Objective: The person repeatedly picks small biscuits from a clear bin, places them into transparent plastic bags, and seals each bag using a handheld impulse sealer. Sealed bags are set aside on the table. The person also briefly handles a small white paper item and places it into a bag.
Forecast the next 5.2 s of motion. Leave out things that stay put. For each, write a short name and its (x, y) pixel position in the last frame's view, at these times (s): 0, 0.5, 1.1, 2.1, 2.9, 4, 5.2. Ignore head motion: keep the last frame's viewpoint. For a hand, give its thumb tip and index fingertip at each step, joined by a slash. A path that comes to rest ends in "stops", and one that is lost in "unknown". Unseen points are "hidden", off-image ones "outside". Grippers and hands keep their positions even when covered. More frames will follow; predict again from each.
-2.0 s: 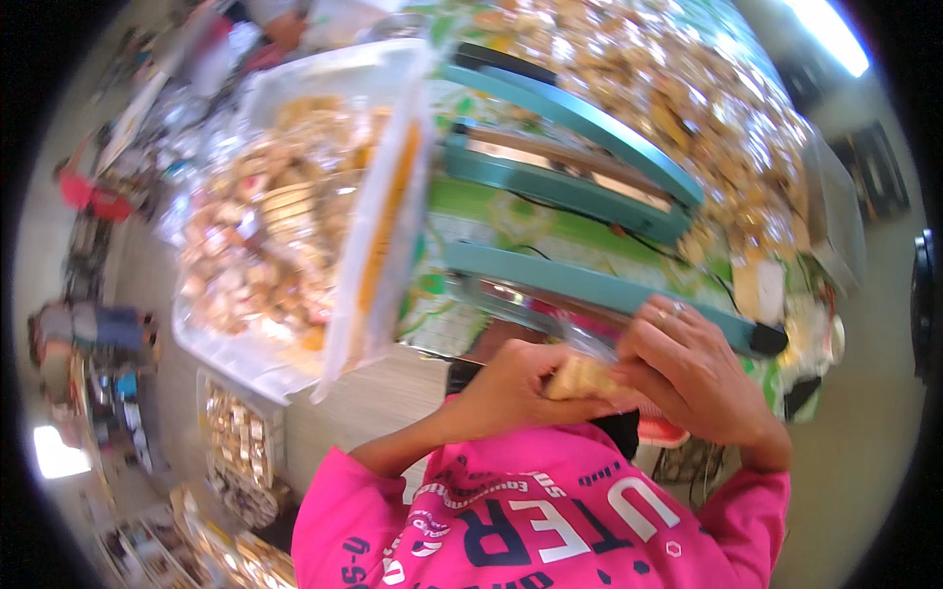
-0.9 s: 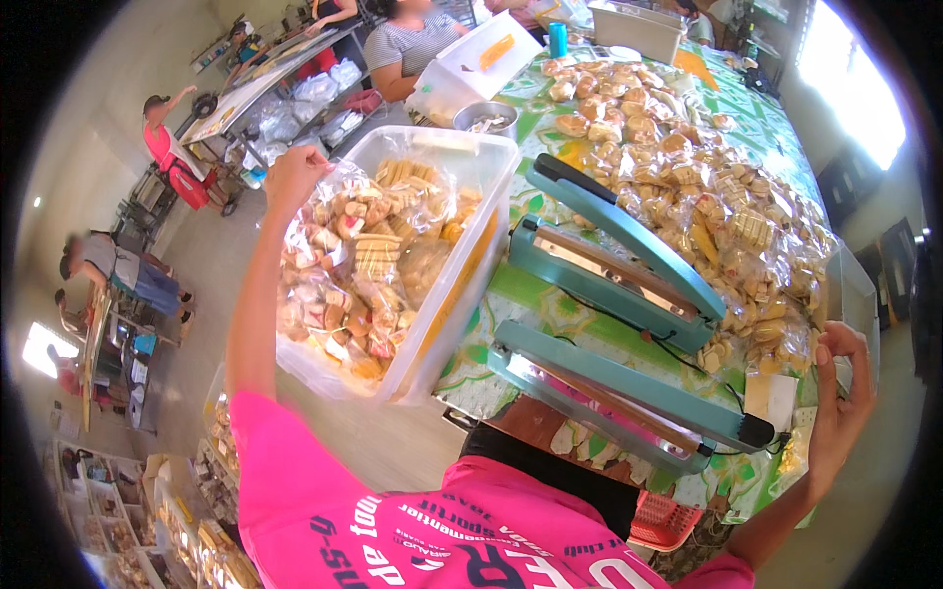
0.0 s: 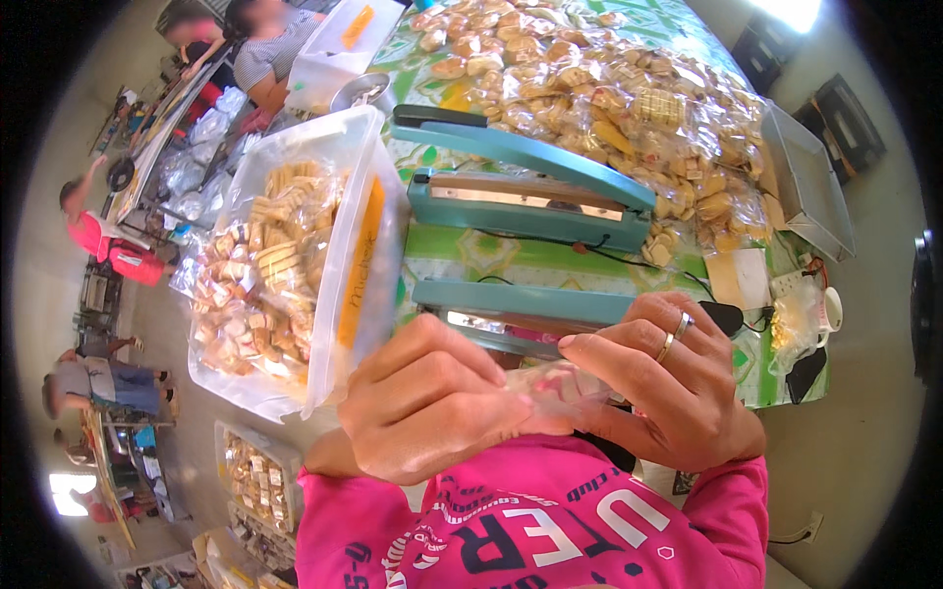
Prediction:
clear bag of pink-filled biscuits: (551, 395) (523, 345) (530, 380) (576, 415) (592, 396) (583, 398) (585, 391)
left hand: (534, 417)/(516, 403) (538, 399)/(498, 385) (512, 441)/(470, 398) (580, 455)/(602, 416) (580, 367)/(588, 385) (572, 367)/(583, 389) (575, 362)/(586, 383)
right hand: (571, 403)/(580, 349) (592, 362)/(598, 320) (571, 407)/(584, 386) (612, 413)/(620, 395) (650, 303)/(657, 283) (630, 318)/(636, 322) (644, 301)/(654, 294)

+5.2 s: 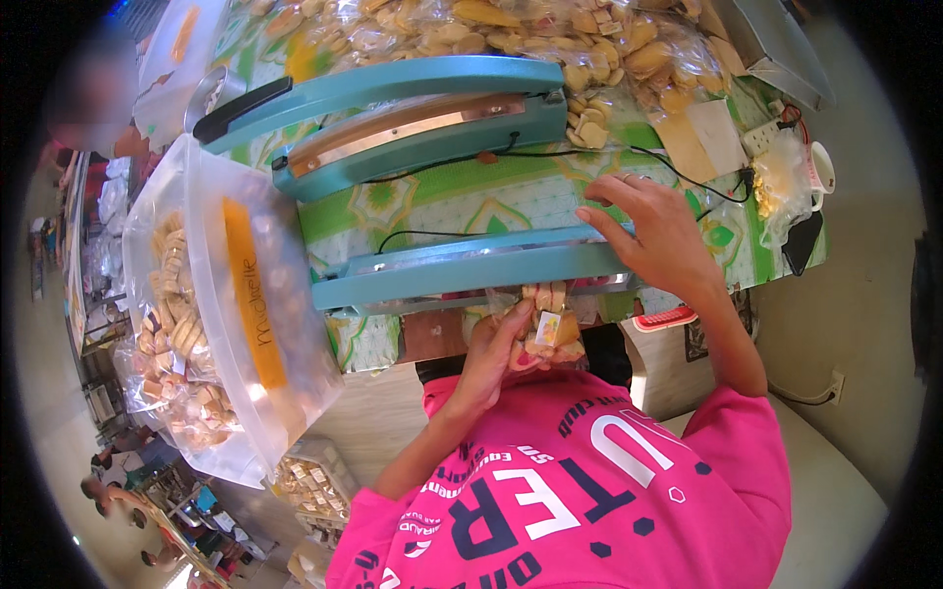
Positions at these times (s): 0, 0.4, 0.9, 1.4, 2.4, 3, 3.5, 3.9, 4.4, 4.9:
clear bag of pink-filled biscuits: (545, 327) (541, 324) (476, 395) hidden hidden hidden hidden hidden hidden hidden
clear bag of stacked biscuits: hidden hidden hidden hidden (444, 486) (481, 394) (491, 367) (485, 389) (516, 390) (537, 367)
left hand: (521, 300)/(544, 315) (521, 322)/(539, 323) (510, 410)/(506, 337) (185, 317)/(164, 287) (431, 481)/(381, 487) (527, 368)/(525, 344) (462, 398)/(464, 377) (477, 404)/(479, 398) (514, 405)/(515, 336) (530, 366)/(540, 341)
right hand: (582, 211)/(594, 195) (590, 204)/(591, 175) (511, 393)/(488, 361) unknown

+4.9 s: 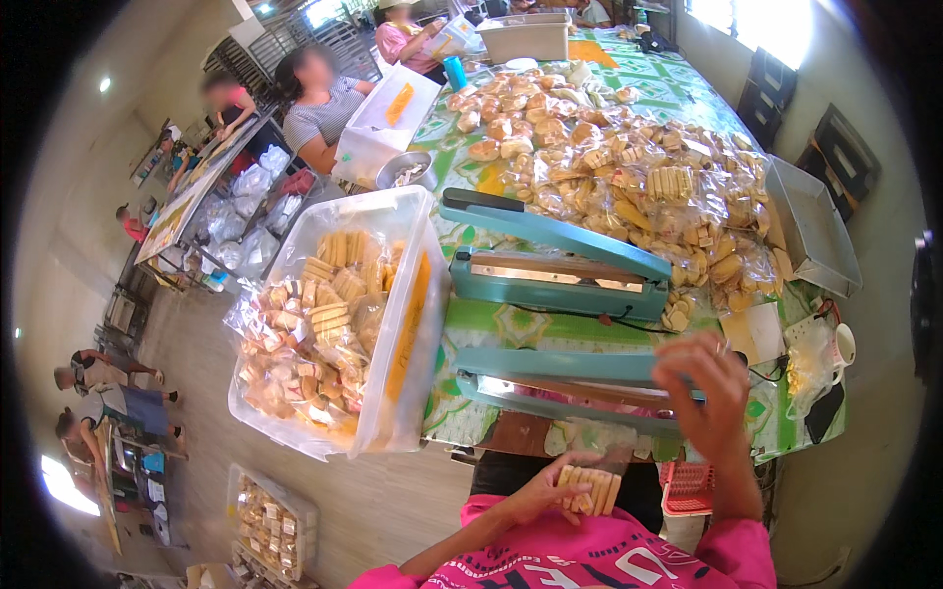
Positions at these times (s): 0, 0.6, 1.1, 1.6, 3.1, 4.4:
clear bag of stacked biscuits: (589, 486) (607, 437) (603, 423) (608, 430) (599, 429) (571, 486)
left hand: (587, 480)/(597, 468) (594, 436)/(597, 435) (595, 413)/(603, 415) (597, 423)/(607, 429) (583, 419)/(589, 428) (558, 476)/(561, 460)
right hand: (660, 375)/(668, 371) (655, 357)/(659, 331) (665, 361)/(672, 349) (659, 379)/(661, 374) (646, 371)/(652, 370) (576, 493)/(582, 460)

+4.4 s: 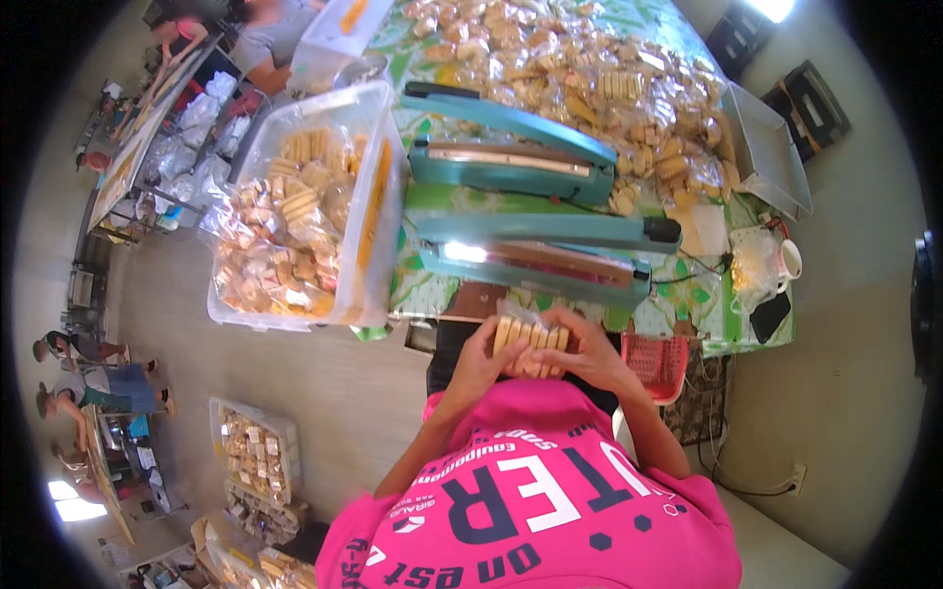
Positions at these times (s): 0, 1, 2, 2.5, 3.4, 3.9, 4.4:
clear bag of stacked biscuits: (530, 345) (595, 124) stops
clear bag of mixed biscuits: hidden hidden (371, 224) (519, 260) (541, 254) (556, 329) (555, 308)
left hand: (518, 336)/(519, 322) (313, 261)/(307, 245) (330, 211)/(329, 193) (483, 272)/(508, 250) (514, 265)/(493, 227) (559, 366)/(568, 316) (553, 304)/(558, 305)
right hand: (536, 351)/(538, 321) (592, 284)/(588, 278) (534, 283)/(520, 263) (549, 281)/(543, 242) (573, 244)/(587, 244) (577, 306)/(581, 297) (577, 259)/(585, 248)

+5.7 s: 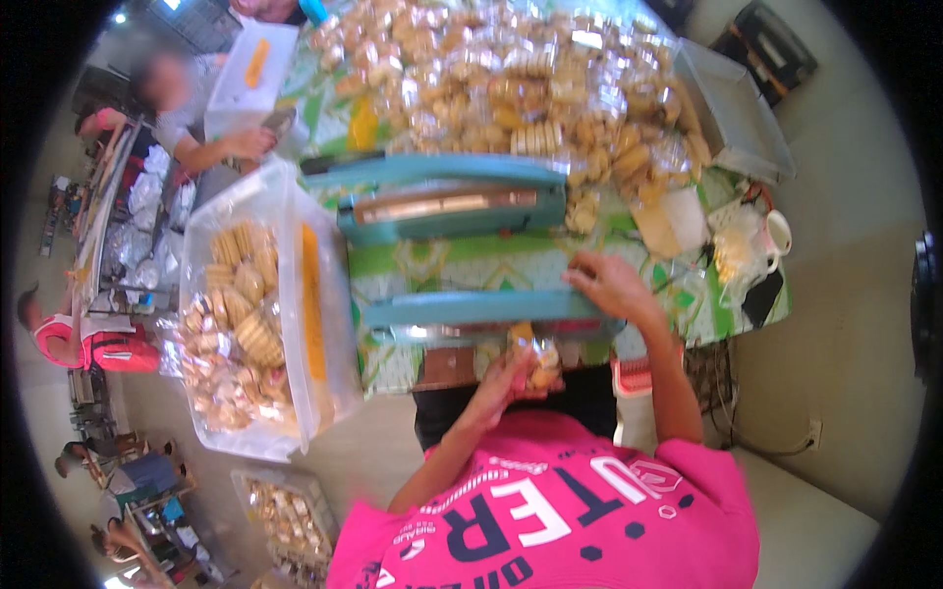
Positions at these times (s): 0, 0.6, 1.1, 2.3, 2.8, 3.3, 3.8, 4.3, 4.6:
clear bag of mixed biscuits: (535, 359) (536, 357) (536, 359) (538, 360) (509, 368) (495, 375) hidden hidden hidden
clear bag of stacked biscuits: (259, 339) (259, 339) (259, 339) (259, 339) (259, 339) (259, 339) (259, 339) (277, 334) (248, 315)
left hand: (522, 346)/(546, 353) (524, 344)/(545, 352) (526, 345)/(547, 353) (533, 353)/(547, 354) (521, 387)/(527, 351) (510, 396)/(508, 347) (418, 402)/(408, 367) (280, 297)/(271, 295) (223, 302)/(218, 303)
right hand: (564, 275)/(576, 272) (560, 277)/(569, 278) (560, 281)/(568, 280) (571, 254)/(580, 245) (513, 340)/(517, 321) (510, 352)/(511, 339) (669, 104)/(667, 89) (638, 298)/(639, 275) (576, 345)/(572, 322)

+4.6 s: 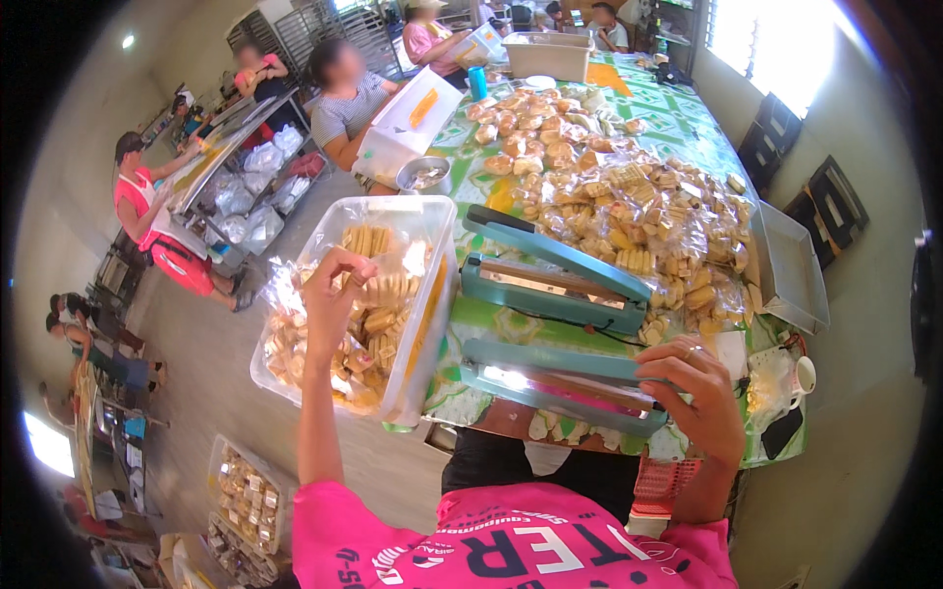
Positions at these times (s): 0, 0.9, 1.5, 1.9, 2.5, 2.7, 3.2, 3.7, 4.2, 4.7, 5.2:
clear bag of stacked biscuits: (386, 292) (562, 434) (580, 418) (585, 423) (582, 425) (580, 428) (585, 428) (586, 427) (559, 426) hidden hidden
left hand: (372, 269)/(364, 268) (572, 455)/(549, 447) (578, 422)/(580, 424) (582, 426)/(585, 425) (581, 428)/(588, 428) (581, 427)/(587, 427) (585, 420)/(592, 424) (586, 423)/(592, 425) (561, 435)/(564, 427) (465, 402)/(466, 375) (274, 286)/(264, 292)
right hand: (645, 390)/(648, 371) (587, 428)/(590, 418) (626, 348)/(635, 343) (623, 368)/(632, 362) (618, 374)/(627, 370) (617, 375)/(627, 371) (623, 372)/(633, 368) (634, 347)/(642, 339) (567, 399)/(577, 390) (753, 243)/(753, 241) (733, 322)/(731, 322)

